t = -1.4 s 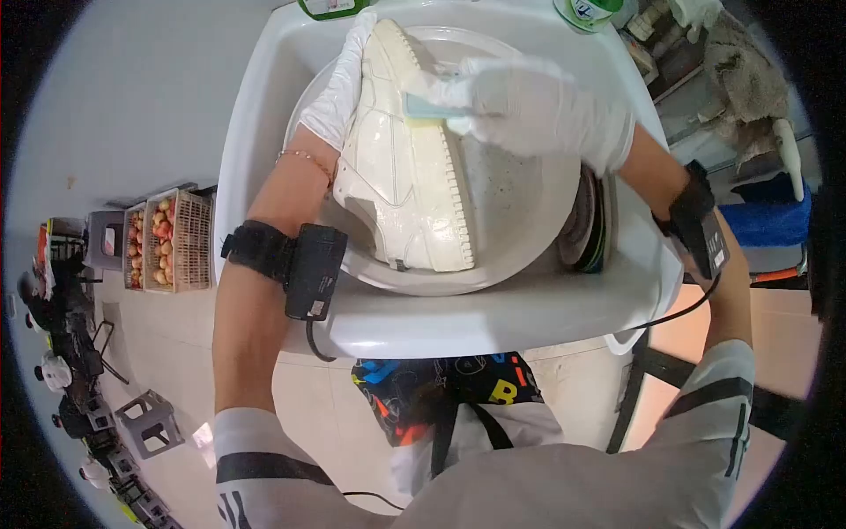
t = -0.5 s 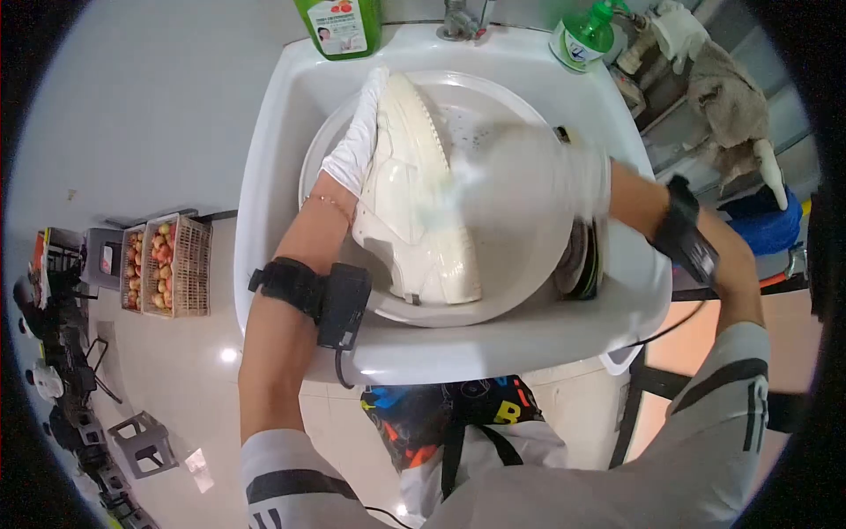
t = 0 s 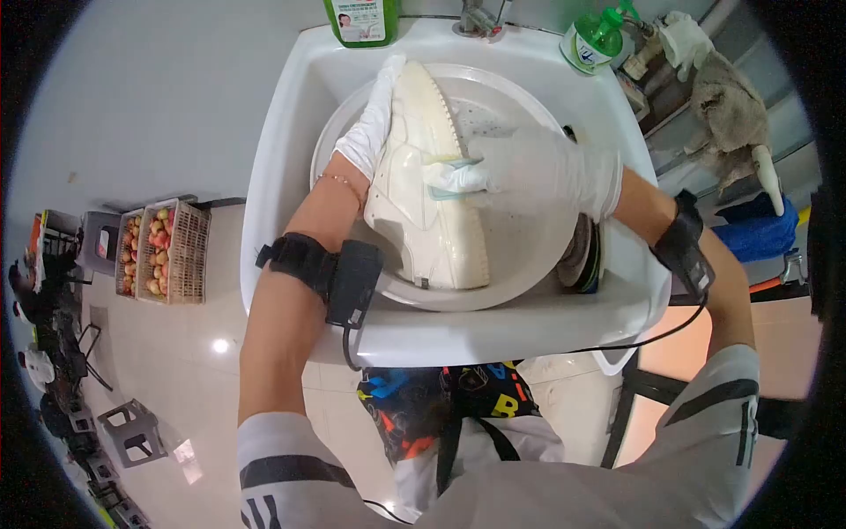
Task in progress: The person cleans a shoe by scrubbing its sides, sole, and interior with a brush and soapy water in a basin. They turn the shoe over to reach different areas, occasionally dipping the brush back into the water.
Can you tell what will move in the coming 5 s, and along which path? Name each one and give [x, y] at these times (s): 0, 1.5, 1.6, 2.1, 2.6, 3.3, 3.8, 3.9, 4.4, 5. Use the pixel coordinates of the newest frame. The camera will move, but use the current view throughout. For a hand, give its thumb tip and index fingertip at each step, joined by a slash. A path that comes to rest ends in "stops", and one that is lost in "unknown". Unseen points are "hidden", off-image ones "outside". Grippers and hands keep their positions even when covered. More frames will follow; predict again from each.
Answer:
cream-white sneaker: [423, 189] [430, 196] [431, 197] [460, 200] [458, 195] [434, 203] [435, 204] [435, 203] [435, 204] [425, 196]
light teal scrub brush: [456, 181] [469, 193] [468, 200] [456, 149] [468, 158] [463, 128] [478, 147] [481, 150] [494, 167] [470, 229]
left hand: [396, 59]/[436, 83] [385, 106]/[398, 116] [388, 93]/[400, 108] [424, 101]/[432, 103] [414, 98]/[422, 99] [405, 92]/[427, 102] [396, 90]/[417, 105] [393, 90]/[412, 105] [398, 87]/[417, 101] [394, 89]/[422, 103]
right hand: [485, 186]/[449, 173] [480, 220]/[463, 148] [480, 233]/[460, 153] [450, 158]/[449, 123] [463, 175]/[457, 139] [457, 134]/[450, 91] [451, 133]/[441, 121] [448, 136]/[442, 127] [465, 165]/[460, 163] [485, 224]/[453, 199]

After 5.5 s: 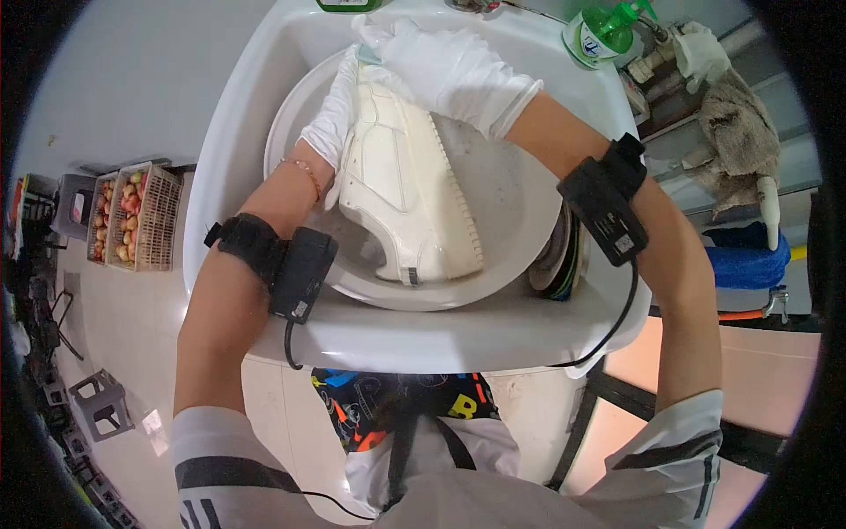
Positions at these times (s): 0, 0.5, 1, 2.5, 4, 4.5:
light teal scrub brush: [374, 58] [421, 178] [440, 238] [481, 128] [486, 148] [476, 153]
left hand: [351, 45]/[397, 60] [360, 47]/[401, 63] [364, 48]/[406, 66] [440, 177]/[435, 140] [440, 205]/[452, 181] [403, 204]/[448, 175]
right hand: [388, 67]/[367, 20] [439, 186]/[411, 150] [453, 248]/[417, 204] [587, 269]/[595, 238] [470, 164]/[463, 174] [463, 165]/[479, 146]

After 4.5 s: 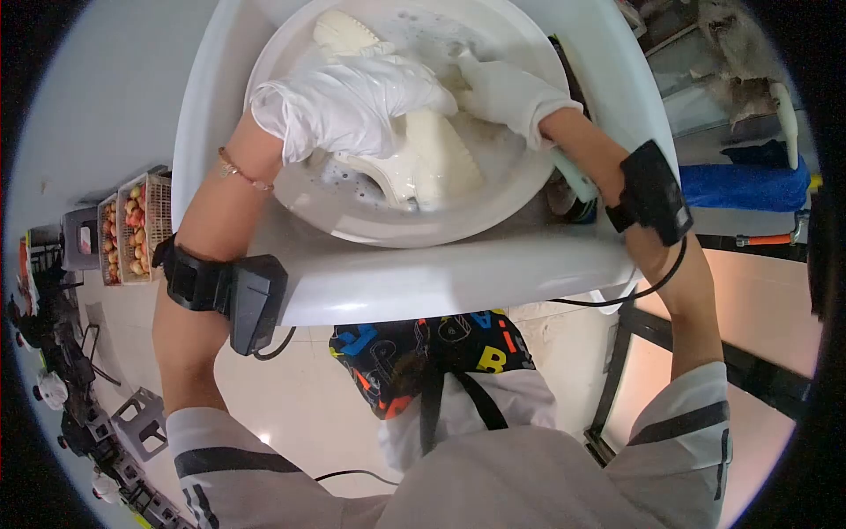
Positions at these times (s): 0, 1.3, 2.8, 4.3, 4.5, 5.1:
cream-white sneaker: [403, 126] [420, 115] [411, 147] [423, 115] [427, 97] [368, 81]
light teal scrub brush: [469, 82] [482, 24] [481, 179] [483, 96] [490, 63] [414, 51]
left hand: [396, 141]/[440, 103] [395, 119]/[463, 84] [434, 113]/[438, 80] [484, 198]/[432, 161] [487, 162]/[459, 126] [410, 149]/[406, 80]
right hand: [458, 95]/[472, 75] [483, 45]/[487, 16] [511, 197]/[460, 141] [477, 118]/[463, 87] [489, 91]/[483, 65] [446, 98]/[396, 18]

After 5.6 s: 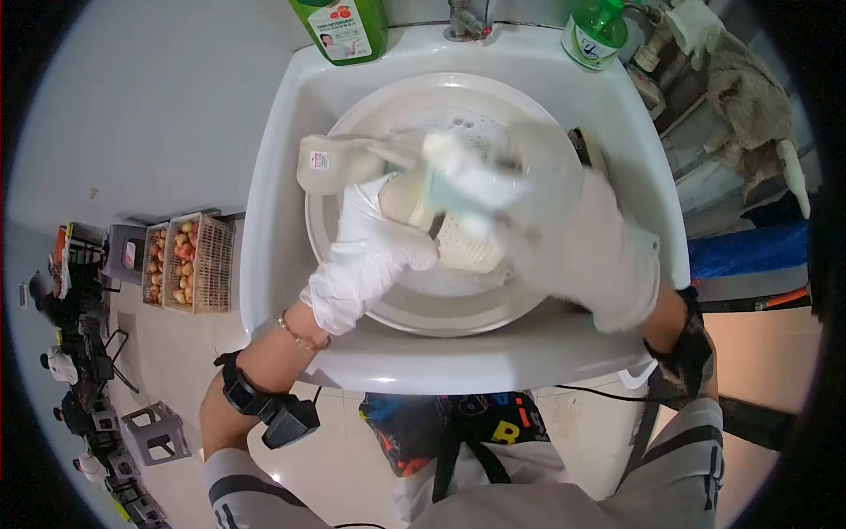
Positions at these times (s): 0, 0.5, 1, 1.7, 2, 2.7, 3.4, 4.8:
cream-white sneaker: [410, 198] [429, 201] [433, 199] [426, 201] [429, 190] [437, 189] [433, 189] [422, 179]
light teal scrub brush: [456, 198] [458, 179] [464, 166] [461, 185] [487, 148] [487, 143] [484, 143] [442, 223]
left hand: [437, 247]/[444, 190] [442, 248]/[447, 188] [438, 248]/[446, 193] [427, 247]/[442, 186] [429, 239]/[439, 184] [434, 214]/[426, 157] [444, 219]/[433, 162] [458, 235]/[453, 178]
right hand: [493, 215]/[463, 166] [483, 211]/[459, 162] [485, 220]/[459, 165] [481, 201]/[457, 155] [501, 165]/[488, 118] [504, 165]/[490, 117] [492, 169]/[497, 135] [482, 253]/[449, 194]

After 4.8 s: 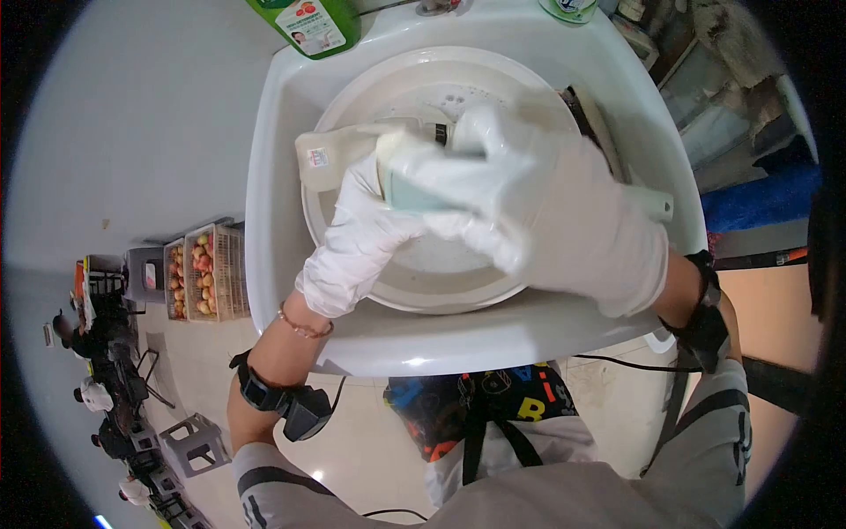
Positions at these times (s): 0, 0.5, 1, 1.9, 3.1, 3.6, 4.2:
cream-white sneaker: [403, 156] [403, 150] [411, 149] [428, 167] [432, 157] stops
light teal scrub brush: [426, 197] [425, 200] [428, 195] [463, 122] [475, 105] [475, 100] [500, 75]
left hand: [448, 208]/[436, 151] [456, 216]/[442, 153] [458, 216]/[446, 159] [469, 222]/[446, 153] [463, 214]/[439, 142] [459, 211]/[437, 136] [446, 175]/[437, 135]
right hand: [472, 224]/[430, 167] [463, 213]/[421, 162] [479, 215]/[431, 165] [486, 176]/[438, 141] [502, 134]/[478, 77] [512, 127]/[477, 74] [512, 98]/[503, 60]

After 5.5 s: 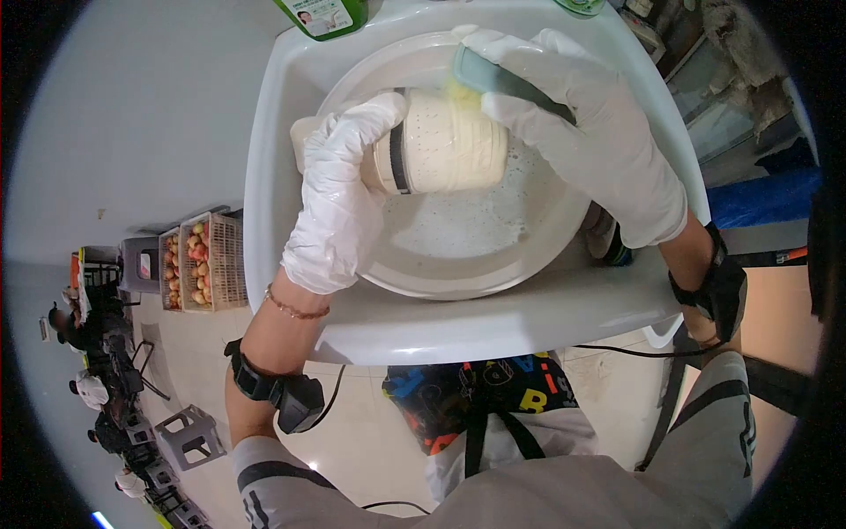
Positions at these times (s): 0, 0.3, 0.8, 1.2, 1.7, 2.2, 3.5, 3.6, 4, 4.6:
cream-white sneaker: [419, 142] [422, 130] [421, 131] [428, 153] [430, 141] [426, 151] [430, 140] [435, 144] [433, 166] [437, 157]
light teal scrub brush: [492, 79] [501, 62] [495, 62] [493, 81] [497, 71] [491, 81] [487, 77] [481, 86] [458, 153] [475, 107]
left hand: [381, 109]/[390, 101] [411, 142]/[409, 107] [374, 107]/[381, 81] [402, 127]/[400, 105] [440, 187]/[430, 113] [361, 114]/[387, 96] [452, 198]/[440, 122] [461, 205]/[453, 128] [482, 211]/[469, 143] [461, 205]/[439, 119]
right hand: [507, 108]/[489, 52] [505, 85]/[489, 28] [505, 92]/[487, 49] [513, 104]/[492, 56] [510, 107]/[496, 54] [500, 109]/[485, 62] [502, 114]/[485, 56] [501, 121]/[476, 62] [519, 175]/[491, 133] [508, 132]/[483, 84]

